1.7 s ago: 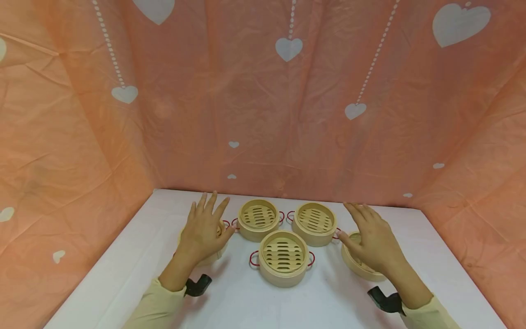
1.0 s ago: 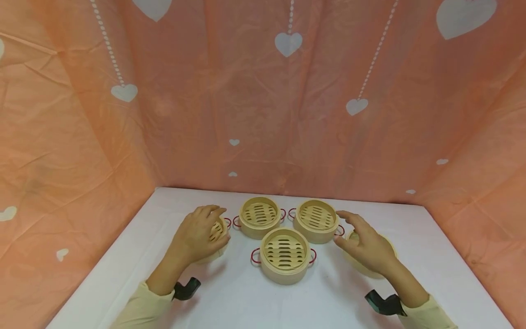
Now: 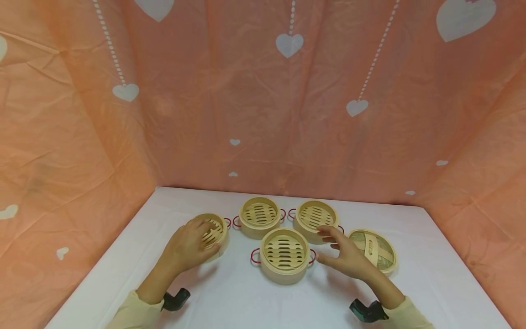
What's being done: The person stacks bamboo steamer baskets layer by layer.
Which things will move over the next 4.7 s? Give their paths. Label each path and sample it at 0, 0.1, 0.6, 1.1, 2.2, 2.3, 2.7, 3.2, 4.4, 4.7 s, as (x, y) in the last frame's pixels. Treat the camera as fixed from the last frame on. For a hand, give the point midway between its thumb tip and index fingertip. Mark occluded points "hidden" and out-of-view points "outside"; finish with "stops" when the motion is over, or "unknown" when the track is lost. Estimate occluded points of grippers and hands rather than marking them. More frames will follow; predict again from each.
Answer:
left hand: (214, 238) (213, 239) (209, 243) (207, 246) (207, 249) (206, 249) (206, 249) (205, 248) (209, 245) (212, 244)
right hand: (313, 242) (312, 243) (305, 249) (302, 252) stops

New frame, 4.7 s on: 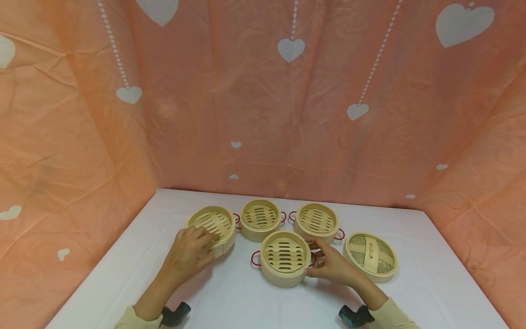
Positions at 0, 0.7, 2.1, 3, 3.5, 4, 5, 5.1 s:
bamboo steamer basket with red handles: (213, 231) (230, 229) (260, 231) (272, 239) (280, 242) (285, 244) stops
left hand: (212, 246) (227, 247) (254, 252) (265, 259) (274, 262) (278, 264) stops

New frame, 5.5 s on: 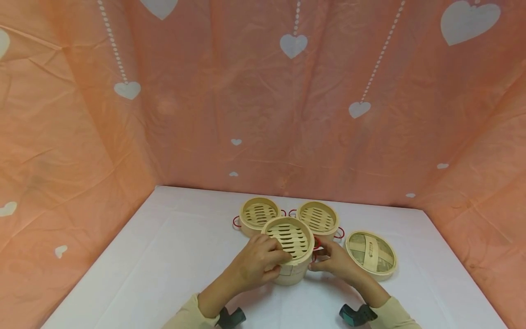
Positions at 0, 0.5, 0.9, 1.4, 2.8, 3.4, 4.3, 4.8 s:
left hand: (281, 264) (281, 263) (278, 258) (256, 226) (252, 225) (250, 229) (255, 230) (255, 231)
right hand: (305, 251) (304, 250) (302, 243) (298, 243) stops

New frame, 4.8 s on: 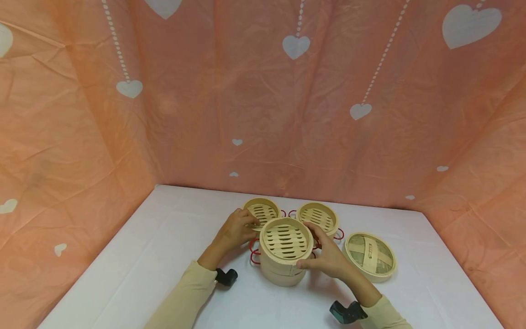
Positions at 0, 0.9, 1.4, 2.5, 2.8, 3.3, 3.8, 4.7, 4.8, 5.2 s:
bamboo steamer basket with red handles: (261, 217) (255, 214) (248, 208) (250, 205) (250, 205) (251, 204) (256, 207) (274, 213) (275, 213) (281, 219)
left hand: (255, 231) (248, 225) (243, 218) (245, 219) (244, 219) (245, 219) (250, 220) (266, 230) (267, 230) (272, 236)

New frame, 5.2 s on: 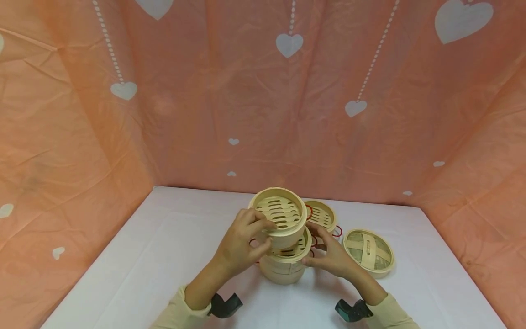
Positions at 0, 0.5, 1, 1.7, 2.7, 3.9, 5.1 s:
bamboo steamer basket with red handles: (278, 218) (283, 223) (287, 228) (288, 230) (285, 233) stops
left hand: (269, 235) (275, 240) (279, 245) (280, 247) (277, 242) (267, 225) (269, 227)
right hand: (299, 241) (300, 242) (300, 243) (300, 241) (310, 241) (315, 231) (311, 229)

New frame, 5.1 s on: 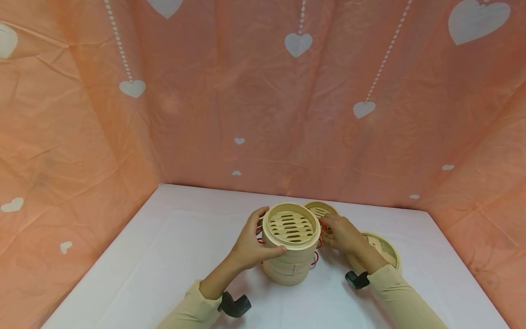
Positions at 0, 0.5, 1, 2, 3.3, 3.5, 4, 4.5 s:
bamboo steamer basket with red handles: (321, 219) (322, 217) (326, 209) (332, 189) (298, 207) (296, 211) (293, 216) (291, 218)
right hand: (315, 230) (317, 229) (326, 218) (337, 201) (310, 221) (308, 224) (305, 229) (303, 231)

